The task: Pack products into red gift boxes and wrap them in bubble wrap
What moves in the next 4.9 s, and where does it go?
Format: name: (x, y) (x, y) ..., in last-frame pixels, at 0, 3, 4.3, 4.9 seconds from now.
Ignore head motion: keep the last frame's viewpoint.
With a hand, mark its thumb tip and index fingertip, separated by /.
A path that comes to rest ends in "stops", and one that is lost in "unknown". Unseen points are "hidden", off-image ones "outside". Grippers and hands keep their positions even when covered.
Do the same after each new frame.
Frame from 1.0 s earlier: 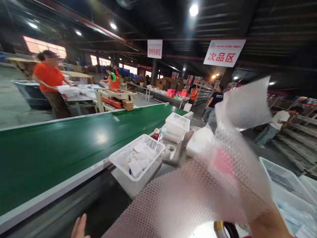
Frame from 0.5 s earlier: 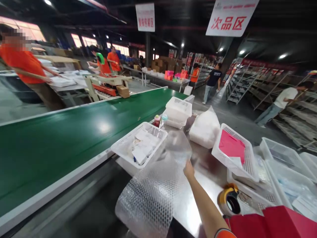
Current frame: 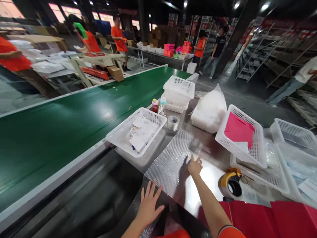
bubble wrap sheet: (168, 165) (167, 171) (161, 177) (164, 181)
red gift box: hidden (202, 150) (182, 155) (180, 157)
left hand: (160, 205)/(161, 186) (158, 196)/(166, 182) (160, 194)/(166, 181) (159, 188)/(163, 180)
right hand: (190, 163)/(191, 156) (216, 171)/(215, 167) (187, 163)/(189, 163) (191, 162)/(197, 162)

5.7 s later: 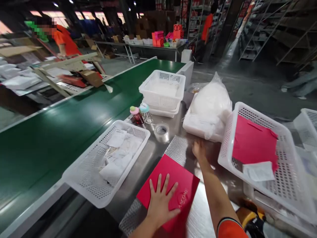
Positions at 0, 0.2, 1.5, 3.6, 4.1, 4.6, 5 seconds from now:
bubble wrap sheet: (174, 153) (177, 153) (177, 151) (166, 176) (177, 159) (184, 153) (184, 150)
red gift box: (168, 192) (171, 191) (170, 188) (165, 198) (168, 196) (167, 200) (167, 201)
left hand: (178, 213)/(177, 183) (179, 214)/(177, 183) (159, 200)/(157, 200) (156, 209)/(156, 210) (157, 212)/(156, 211) (154, 222)/(152, 216) (153, 222)/(151, 218)
right hand: (192, 145)/(193, 143) (195, 144)/(196, 144) (193, 156)/(194, 158) (179, 195)/(178, 191) (197, 154)/(199, 154) (206, 133)/(206, 131) (207, 129)/(208, 126)

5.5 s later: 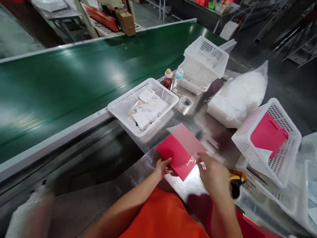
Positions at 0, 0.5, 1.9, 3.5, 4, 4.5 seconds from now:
bubble wrap sheet: (186, 140) (179, 152) (180, 148) hidden hidden hidden
red gift box: (181, 151) (181, 151) (182, 149) hidden hidden (187, 148)
left hand: (172, 158)/(169, 157) (169, 166)/(166, 163) (181, 153)/(177, 154) unknown
right hand: (199, 160)/(196, 161) (175, 174)/(171, 172) (173, 172)/(175, 161) unknown

